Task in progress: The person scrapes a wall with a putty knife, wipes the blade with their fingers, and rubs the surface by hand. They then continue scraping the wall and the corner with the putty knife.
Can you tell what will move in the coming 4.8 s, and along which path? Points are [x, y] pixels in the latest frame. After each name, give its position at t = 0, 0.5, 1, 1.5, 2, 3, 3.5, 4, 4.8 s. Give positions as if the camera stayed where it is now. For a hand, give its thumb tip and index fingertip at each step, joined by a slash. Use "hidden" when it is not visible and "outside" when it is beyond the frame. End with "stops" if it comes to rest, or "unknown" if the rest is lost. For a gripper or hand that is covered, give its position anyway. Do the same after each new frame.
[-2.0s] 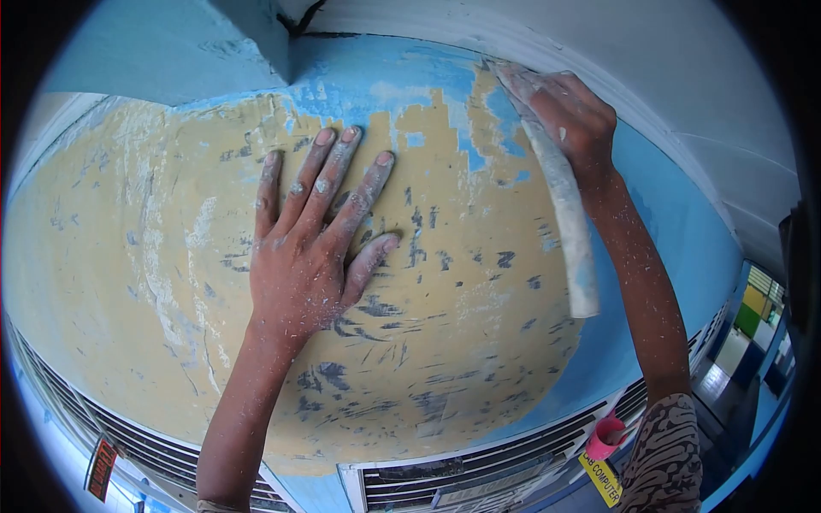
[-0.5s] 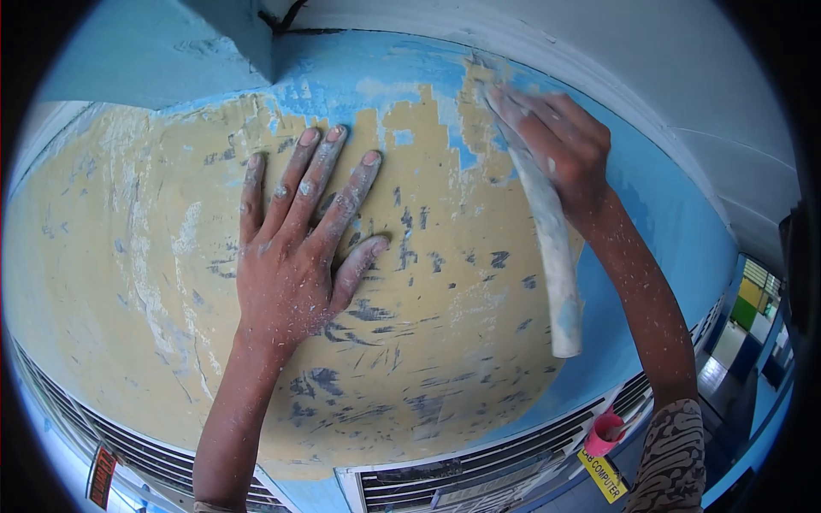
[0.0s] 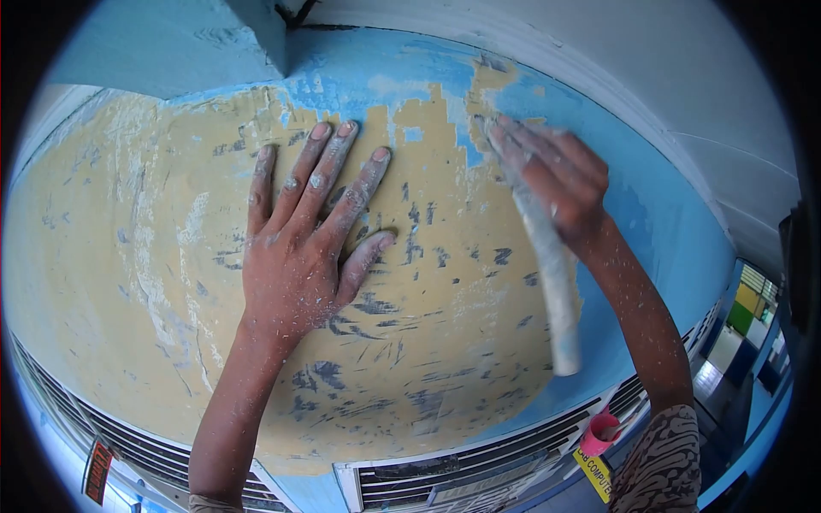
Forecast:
putty knife with long white handle: [545, 237] [541, 247] [551, 230] [551, 228] [554, 230] [546, 269] [557, 237] [547, 289] [548, 217]
right hand: [506, 146]/[499, 130] [504, 151]/[501, 133] [509, 145]/[504, 123] [512, 142]/[508, 124] [510, 139]/[507, 117] [516, 183]/[512, 166] [527, 169]/[524, 151] [518, 200]/[518, 188] [530, 139]/[524, 120]

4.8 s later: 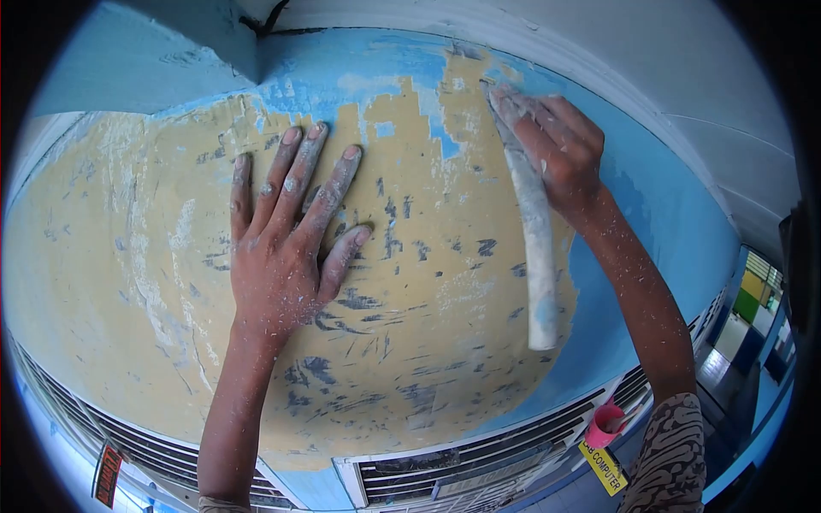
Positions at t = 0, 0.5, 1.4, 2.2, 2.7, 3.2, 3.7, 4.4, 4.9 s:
putty knife with long white handle: [532, 205] [539, 212] [517, 195] [570, 195] [556, 210] [545, 192] [547, 177] [563, 227] [587, 188]
right hand: [511, 126]/[502, 106] [482, 131]/[476, 111] [500, 106]/[498, 88] [530, 120]/[529, 95] [520, 117]/[515, 97] [509, 106]/[501, 90] [516, 93]/[512, 77] [526, 126]/[526, 109] [540, 102]/[539, 89]

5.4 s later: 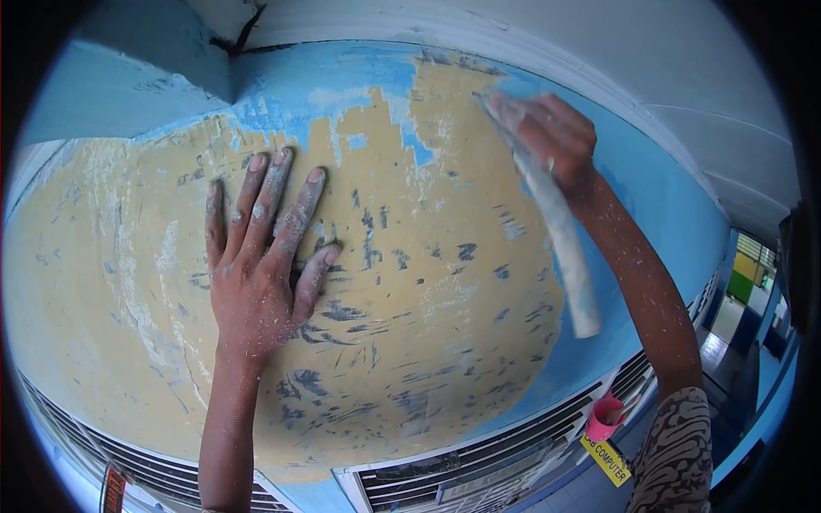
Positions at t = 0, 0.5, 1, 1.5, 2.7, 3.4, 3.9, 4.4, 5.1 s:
putty knife with long white handle: [552, 208] [542, 222] [534, 242] [532, 233] [534, 242] [554, 212] [542, 212] [545, 197] [559, 190]
right hand: [498, 128]/[497, 107] [496, 143]/[493, 128] [504, 156]/[502, 134] [500, 136]/[500, 122] [501, 142]/[501, 130] [518, 130]/[517, 118] [516, 116]/[512, 101] [517, 109]/[513, 95] [502, 110]/[500, 87]

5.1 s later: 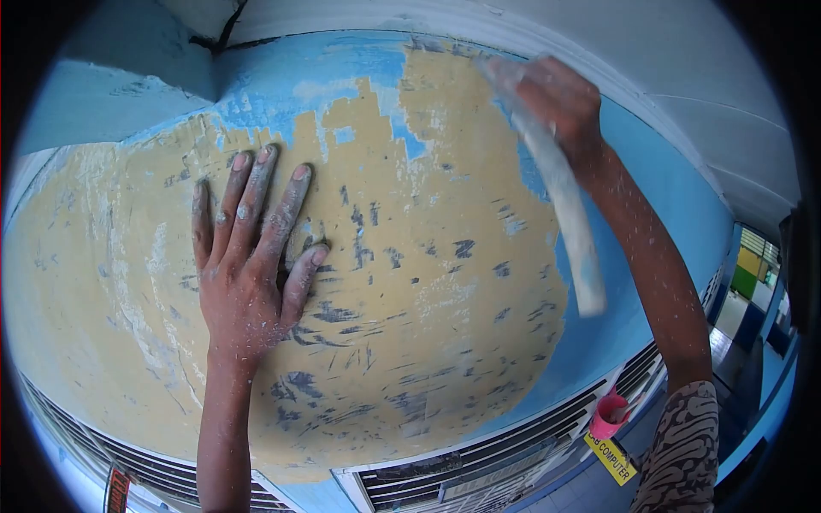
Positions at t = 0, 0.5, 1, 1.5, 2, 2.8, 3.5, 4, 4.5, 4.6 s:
putty knife with long white handle: [561, 182] [526, 198] [505, 183] [536, 176] [572, 177] [542, 217] [531, 241] [548, 212] [577, 203] [538, 221]
right hand: [499, 99]/[495, 75] [494, 102]/[492, 79] [501, 93]/[497, 67] [511, 92]/[510, 72] [520, 90]/[516, 76] [512, 127]/[515, 118] [511, 138]/[510, 121] [517, 125]/[518, 111] [524, 132]/[519, 115] [520, 135]/[518, 118]

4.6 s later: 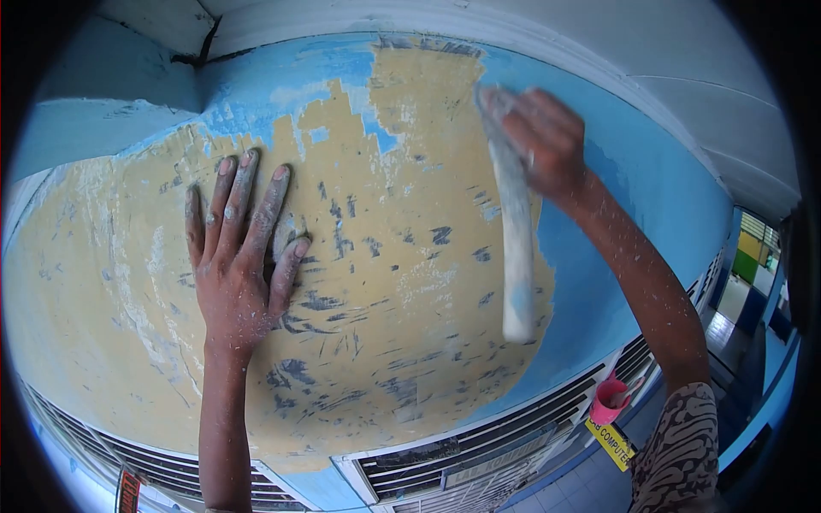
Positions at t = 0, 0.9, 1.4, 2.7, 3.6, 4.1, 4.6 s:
putty knife with long white handle: [514, 205] [510, 231] [510, 174] [542, 167] [438, 440] [520, 465] [500, 477]
right hand: [493, 122]/[488, 105] [485, 126]/[486, 112] [489, 91]/[490, 79] [501, 81]/[500, 72] [414, 382]/[404, 378] [477, 441]/[483, 437] [467, 472]/[470, 468]

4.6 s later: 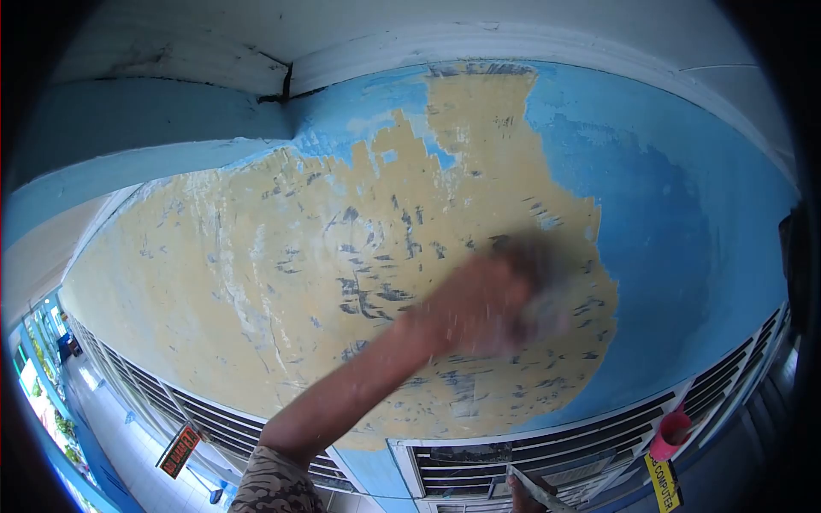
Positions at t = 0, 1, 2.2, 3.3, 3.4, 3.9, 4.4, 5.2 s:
putty knife with long white handle: [539, 492] [453, 506] [460, 497] [507, 456] [512, 457] [496, 466] [493, 467] [482, 470]
left hand: [560, 318]/[563, 275] [413, 493]/[423, 492] [433, 495]/[436, 493] [391, 299]/[359, 248] [392, 300]/[358, 248] unknown
right hand: [510, 481]/[515, 478] [476, 512]/[482, 491] [458, 506]/[459, 509] [508, 453]/[500, 455] [513, 458]/[504, 462] [496, 469]/[489, 473] [493, 471]/[487, 475] [487, 475]/[479, 483]

